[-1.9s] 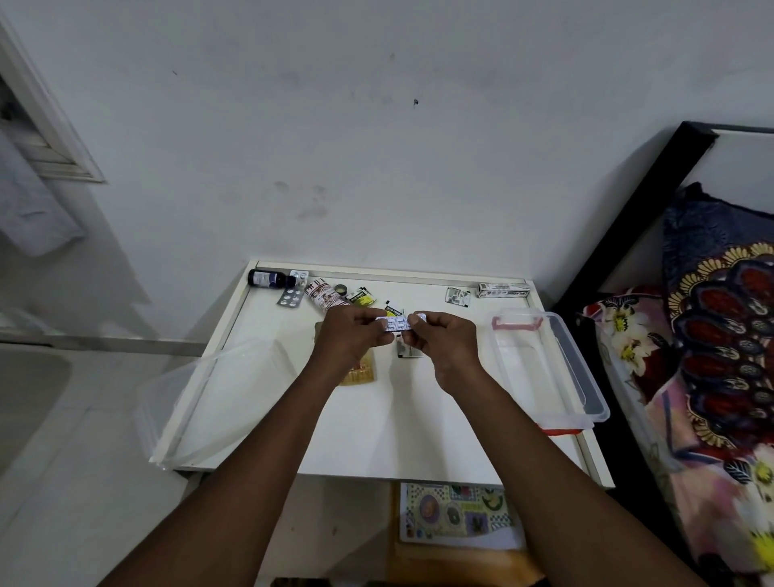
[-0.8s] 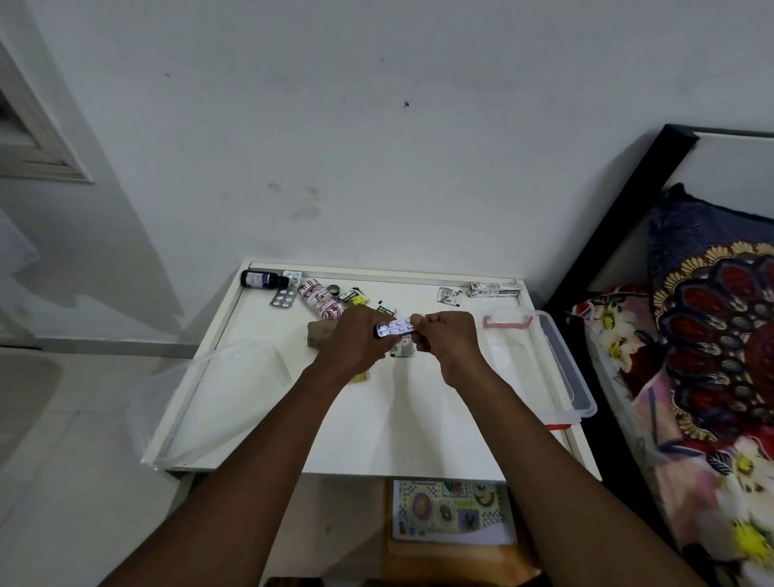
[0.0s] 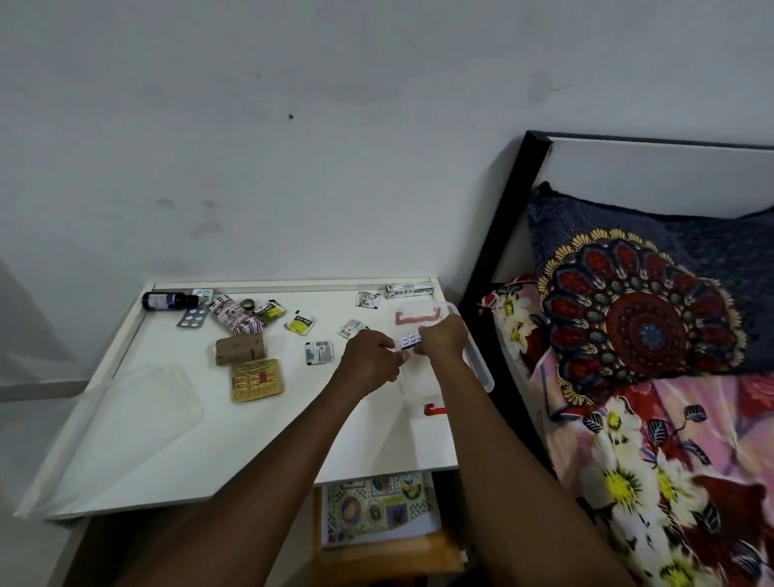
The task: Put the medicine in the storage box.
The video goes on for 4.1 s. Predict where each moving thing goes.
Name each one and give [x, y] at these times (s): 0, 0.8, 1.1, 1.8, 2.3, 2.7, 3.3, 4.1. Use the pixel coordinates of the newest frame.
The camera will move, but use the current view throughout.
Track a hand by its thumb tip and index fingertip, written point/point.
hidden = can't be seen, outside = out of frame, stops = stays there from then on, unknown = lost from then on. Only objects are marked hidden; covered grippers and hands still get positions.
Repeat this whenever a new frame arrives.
yellow-and-white medicine sachet: [352, 328] [352, 328] [352, 328] [343, 324] [351, 330] [315, 337] [299, 323] [275, 326]
left hand: [406, 356]/[393, 351] [391, 354]/[394, 361] [362, 355]/[373, 357] [264, 336]/[275, 337] [259, 341]/[273, 341] [308, 331]/[309, 341] [294, 321]/[293, 319] [268, 335]/[266, 339]
right hand: [427, 333]/[433, 319] [434, 341]/[435, 332] [429, 333]/[426, 329] [342, 345]/[340, 329] [355, 339]/[355, 323] [320, 331]/[322, 325] [309, 327]/[311, 335] [326, 354]/[332, 354]

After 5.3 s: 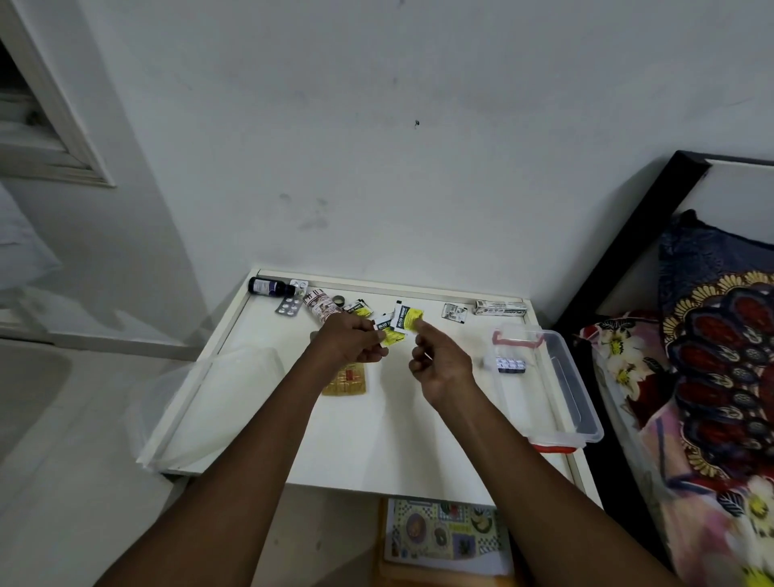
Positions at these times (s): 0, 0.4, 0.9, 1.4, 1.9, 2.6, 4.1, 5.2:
yellow-and-white medicine sachet: [387, 332] [387, 332] [388, 335] [388, 334] [393, 333] [323, 330] [371, 335] [329, 321]
yellow-and-white medicine sachet: [359, 309] [359, 309] [359, 309] [359, 309] [359, 309] [359, 309] [359, 309] [375, 318]
left hand: [384, 336]/[379, 337] [386, 331]/[383, 328] [382, 332]/[379, 335] [371, 325]/[381, 329] [380, 336]/[380, 339] [312, 334]/[311, 334] [365, 341]/[364, 343] [323, 335]/[323, 333]
right hand: [409, 326]/[414, 331] [393, 338]/[403, 346] [400, 342]/[401, 341] [397, 340]/[400, 338] [400, 341]/[404, 330] [383, 339]/[382, 337] [373, 326]/[382, 338] [372, 319]/[386, 321]

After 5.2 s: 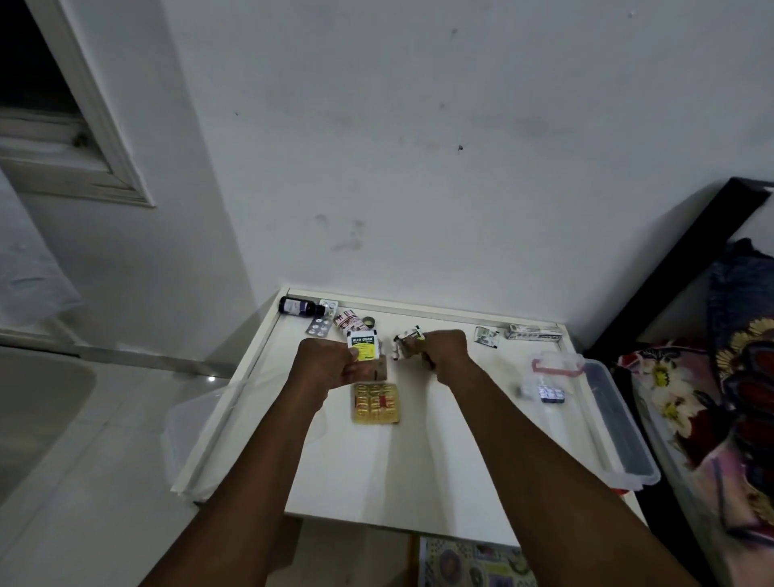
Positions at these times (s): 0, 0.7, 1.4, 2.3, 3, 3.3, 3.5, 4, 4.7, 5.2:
yellow-and-white medicine sachet: [364, 346] [399, 361] [415, 365] [409, 360] [428, 392] [427, 391] [429, 392] [429, 389] [432, 384] [418, 360]
yellow-and-white medicine sachet: [408, 343] [443, 388] [436, 357] hidden hidden hidden hidden hidden hidden hidden
left hand: [358, 361]/[359, 359] [393, 375]/[392, 367] [412, 377]/[410, 377] [409, 372]/[409, 374] [416, 394]/[414, 401] [412, 394]/[410, 401] [403, 400]/[411, 393] [414, 384]/[414, 398] [422, 381]/[423, 376] [416, 368]/[415, 375]
right hand: [405, 344]/[419, 347] [441, 391]/[452, 400] [430, 360]/[433, 362] [416, 369]/[419, 362] [441, 397]/[433, 391] [445, 395]/[431, 389] [446, 400]/[430, 399] [452, 403]/[438, 402] [449, 398]/[437, 392] [440, 365]/[429, 377]

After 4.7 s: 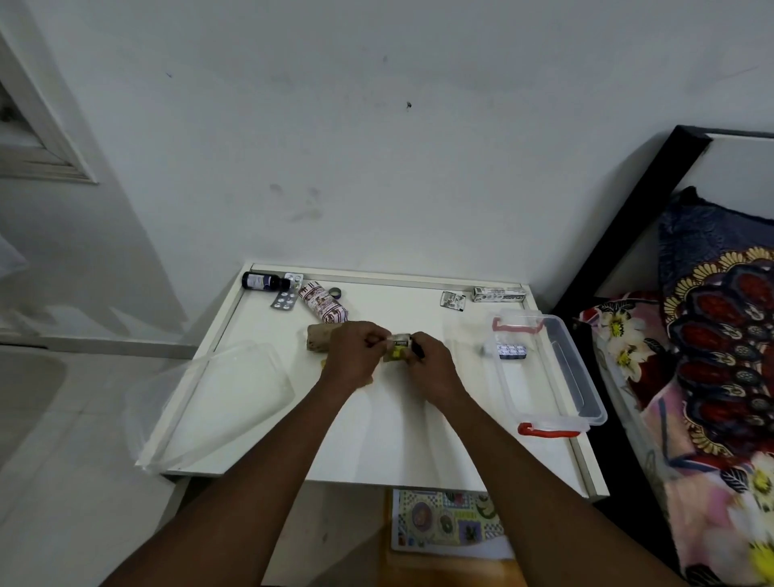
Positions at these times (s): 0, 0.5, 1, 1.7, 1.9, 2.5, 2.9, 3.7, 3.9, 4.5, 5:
yellow-and-white medicine sachet: [398, 347] [382, 325] [363, 318] [363, 332] [367, 327] [375, 327] [378, 331] [405, 355] [401, 360] stops
yellow-and-white medicine sachet: [452, 300] [452, 300] [430, 310] [419, 320] [416, 324] [390, 324] hidden hidden hidden hidden hidden
left hand: [387, 345]/[388, 340] [380, 333]/[380, 339] [362, 326]/[360, 332] [360, 339]/[362, 340] [365, 334]/[363, 339] [377, 334]/[378, 345] [374, 342]/[373, 350] [394, 359]/[392, 349] [389, 360]/[392, 364] [384, 359]/[386, 368] [385, 360]/[387, 367]
right hand: [416, 360]/[403, 355] [405, 329]/[394, 341] [419, 330]/[429, 316] [438, 352]/[435, 361] [423, 326]/[428, 318] [394, 334]/[399, 338] [387, 339]/[396, 338] [420, 367]/[415, 366] [414, 367]/[411, 367] [417, 365]/[400, 366] [419, 369]/[405, 365]

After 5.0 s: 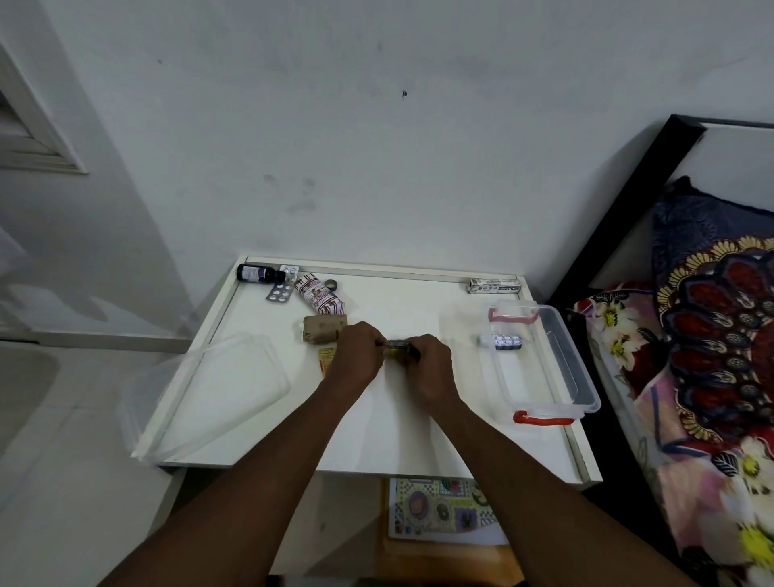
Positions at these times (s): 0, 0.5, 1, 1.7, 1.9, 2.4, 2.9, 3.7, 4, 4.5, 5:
yellow-and-white medicine sachet: [395, 350] [414, 316] [510, 327] [492, 357] [488, 357] [491, 356] stops
gold blister pack: [327, 358] [327, 358] [327, 358] [327, 358] [327, 358] [327, 358] [327, 358] [329, 364] [343, 362] [360, 367] [360, 367]
left hand: [382, 351]/[383, 358] [405, 324]/[405, 333] [498, 332]/[498, 346] [473, 360]/[481, 368] [474, 362]/[481, 369] [472, 363]/[478, 366] [473, 363]/[479, 367] [291, 323]/[293, 339] [311, 320]/[312, 336] [396, 311]/[393, 328] [384, 308]/[380, 326]
right hand: [416, 360]/[401, 356] [425, 325]/[423, 330] [520, 339]/[525, 332] [507, 361]/[517, 352] [499, 356]/[511, 345] [506, 355]/[515, 346] [510, 348]/[510, 340] [330, 392]/[340, 373] [348, 377]/[361, 380] [505, 281]/[495, 270] [493, 282]/[489, 271]

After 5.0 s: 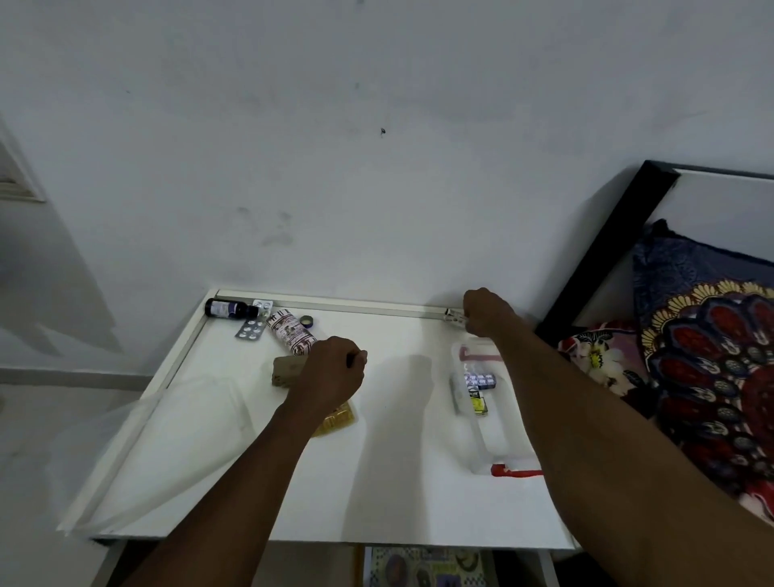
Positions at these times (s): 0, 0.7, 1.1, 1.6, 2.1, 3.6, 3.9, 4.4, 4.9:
white Cipladine ointment carton: [462, 317] [420, 331] [398, 340] [393, 327] [409, 337] [474, 425] [475, 429] [469, 432] [465, 422]
left hand: [360, 350]/[356, 369] [370, 325]/[384, 358] [372, 337]/[376, 341] [362, 344]/[358, 312] [384, 357]/[380, 328] [462, 396]/[454, 411] [463, 397]/[455, 411] [465, 398]/[457, 415] [296, 377]/[302, 383]
right hand: [475, 320]/[472, 309] [416, 339]/[412, 335] [434, 337]/[433, 330] [419, 345]/[422, 319] [431, 343]/[429, 325] [475, 419]/[475, 407] [465, 427]/[481, 412] [458, 425]/[481, 412] [362, 369]/[363, 377]

